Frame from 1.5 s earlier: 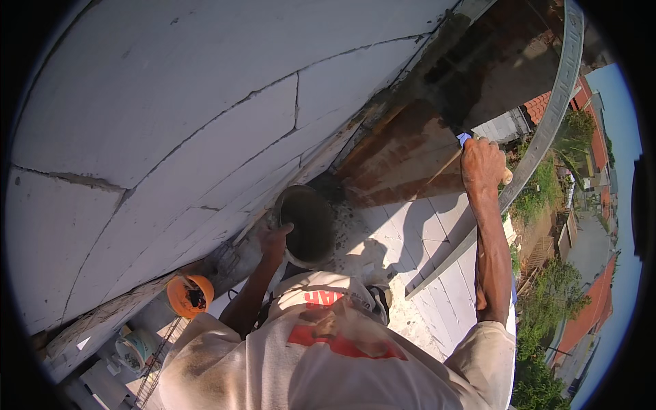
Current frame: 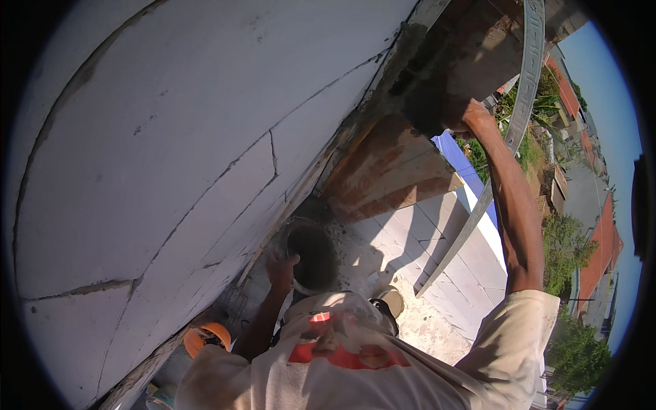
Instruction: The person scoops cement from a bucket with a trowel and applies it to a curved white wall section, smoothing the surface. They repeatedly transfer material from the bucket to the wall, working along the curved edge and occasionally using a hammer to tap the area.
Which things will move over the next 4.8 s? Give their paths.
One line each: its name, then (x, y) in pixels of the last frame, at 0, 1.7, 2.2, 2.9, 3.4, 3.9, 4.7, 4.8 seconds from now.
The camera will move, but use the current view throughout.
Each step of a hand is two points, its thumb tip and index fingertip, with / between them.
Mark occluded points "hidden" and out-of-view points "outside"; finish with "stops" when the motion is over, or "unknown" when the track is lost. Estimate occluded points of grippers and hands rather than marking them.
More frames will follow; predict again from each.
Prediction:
pointed trowel with wooden handle: (443, 119) (437, 106) (409, 163) (433, 134) (421, 138) (424, 112) (430, 131) (428, 126)
right hand: (458, 123)/(456, 118) (460, 94)/(460, 97) (418, 171)/(419, 178) (452, 139)/(448, 147) (439, 152)/(438, 160) (441, 112)/(444, 113) (450, 139)/(448, 136) (446, 134)/(446, 132)

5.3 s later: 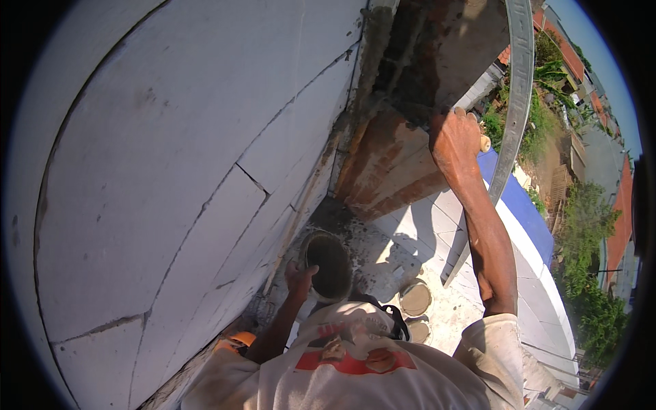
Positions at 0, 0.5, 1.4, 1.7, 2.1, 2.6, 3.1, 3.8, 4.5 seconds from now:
pointed trowel with wooden handle: (426, 120) (421, 115) (382, 363) (350, 383) (327, 385) (336, 375) (356, 376) (368, 343) (343, 254)
pale cement-stained bucket: (326, 264) (331, 267) (340, 283) (385, 320) (442, 345) (435, 358) stops
pale cement-stained bucket: (415, 298) (415, 298) (415, 298) (415, 298) (415, 298) (415, 298) (407, 302) (333, 266) (318, 256)
left hand: (317, 268)/(303, 271) (322, 268)/(310, 269) (368, 295)/(361, 293) (419, 334)/(413, 332) (448, 351)/(443, 346) (431, 314)/(422, 305) (415, 306)/(406, 308) (345, 272)/(338, 278) (305, 261)/(304, 258)
right hand: (448, 130)/(448, 125) (436, 122)/(438, 122) (371, 371)/(372, 375) (335, 388)/(338, 389) (317, 388)/(315, 389) (329, 379)/(325, 382) (347, 382)/(345, 385) (369, 350)/(368, 356) (349, 259)/(352, 259)

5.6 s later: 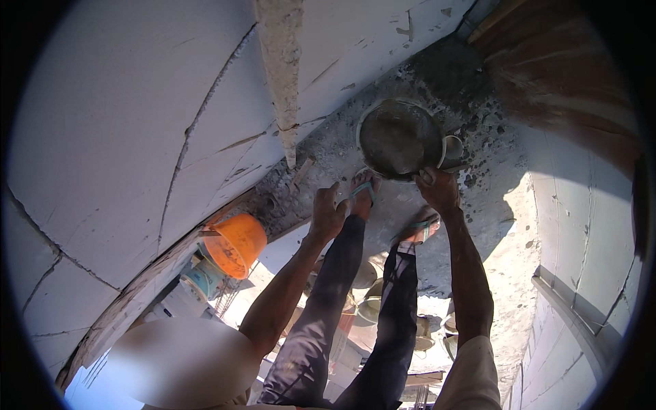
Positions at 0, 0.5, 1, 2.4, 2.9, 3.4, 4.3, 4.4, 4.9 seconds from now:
pointed trowel with wooden handle: (412, 162) (412, 309) hidden (406, 157) (411, 165) outside (437, 209) (433, 180) (410, 150)
left hand: (347, 202)/(338, 184) (339, 310)/(322, 282) (337, 321)/(324, 286) (334, 305)/(322, 282) (337, 303)/(323, 283) (338, 307)/(326, 282) (336, 307)/(320, 280) (336, 303)/(323, 277) (327, 302)/(318, 276)
right hand: (418, 179)/(425, 174) (445, 344)/(461, 319) unknown

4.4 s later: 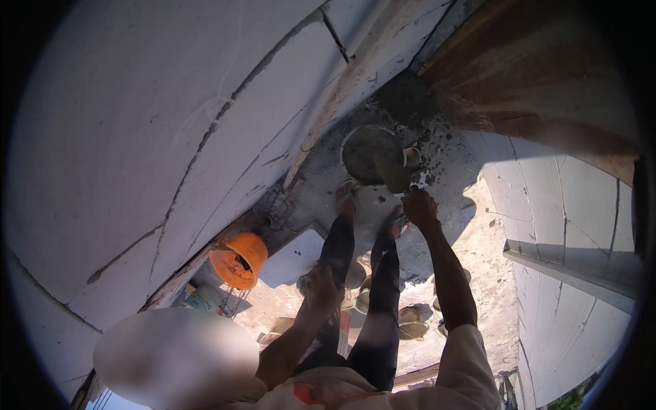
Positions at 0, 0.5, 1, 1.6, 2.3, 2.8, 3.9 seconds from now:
pointed trowel with wooden handle: (399, 179) (380, 163) (375, 174) (389, 178) hidden (448, 278) (418, 147)
pale cement-stained bucket: (372, 155) (372, 155) (372, 155) (372, 155) (372, 155) (372, 155) (381, 193)
left hand: (341, 285)/(327, 266) (335, 285)/(324, 265) (335, 285)/(324, 266) (342, 281)/(330, 263) (345, 268)/(329, 249) (346, 259)/(334, 244) (357, 215)/(351, 204)
right hand: (410, 195)/(412, 197) (388, 170)/(390, 170) (386, 179)/(388, 178) (401, 192)/(404, 184) unknown

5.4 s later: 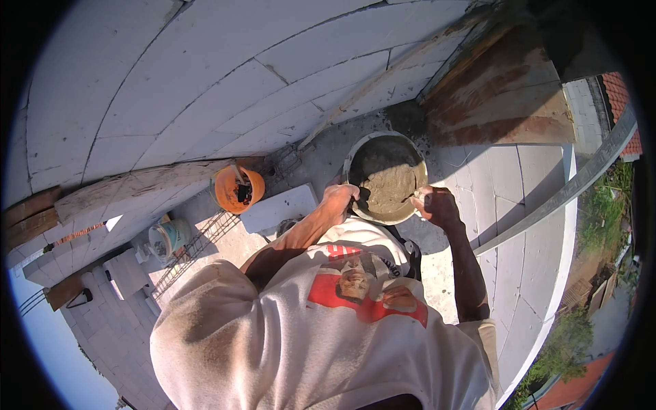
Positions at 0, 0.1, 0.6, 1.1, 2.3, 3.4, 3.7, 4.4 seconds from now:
pointed trowel with wooden handle: (400, 195) (405, 194) (511, 95) (471, 126) (409, 190) (448, 162) (425, 186) (410, 194)
pale cement-stained bucket: (385, 177) (388, 174) (384, 169) (390, 168) (390, 169) (398, 169) (407, 179) (397, 174)
left hand: (359, 195)/(354, 193) (357, 193)/(354, 191) (356, 187)/(353, 184) (361, 188)/(359, 182) (360, 186)/(359, 182) (368, 186)/(365, 182) (375, 195)/(373, 191) (367, 189)/(366, 187)
right hand: (414, 200)/(422, 192) (418, 202)/(427, 196) (537, 118)/(529, 119) (483, 156)/(489, 148) (422, 197)/(427, 191) (462, 186)/(469, 182) (428, 191)/(429, 188) (423, 199)/(432, 197)

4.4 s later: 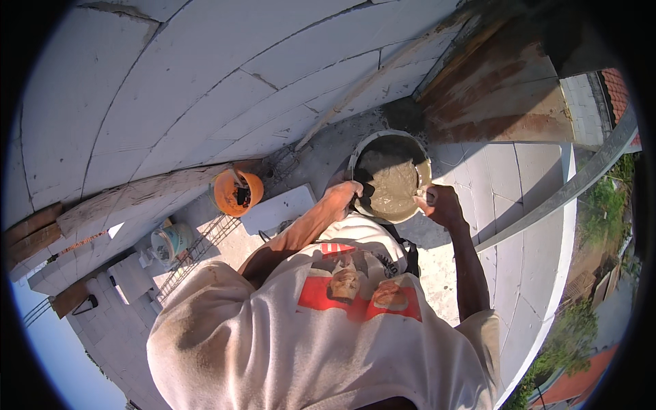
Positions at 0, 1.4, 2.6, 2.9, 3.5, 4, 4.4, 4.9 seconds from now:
pointed trowel with wooden handle: (404, 196) (426, 196) (426, 161) (558, 35) (420, 188) (396, 197) (411, 193) (557, 34)
left hand: (361, 192)/(360, 190) (361, 193)/(360, 190) (347, 192)/(347, 185) (353, 187)/(350, 181) (360, 192)/(360, 189) (363, 193)/(361, 196) (359, 186)/(357, 184) (358, 188)/(355, 180)
right hand: (417, 200)/(427, 198) (442, 208)/(443, 204) (457, 186)/(461, 177) (574, 60)/(564, 57) (435, 202)/(436, 197) (403, 203)/(412, 194) (424, 201)/(432, 197) (569, 59)/(562, 64)

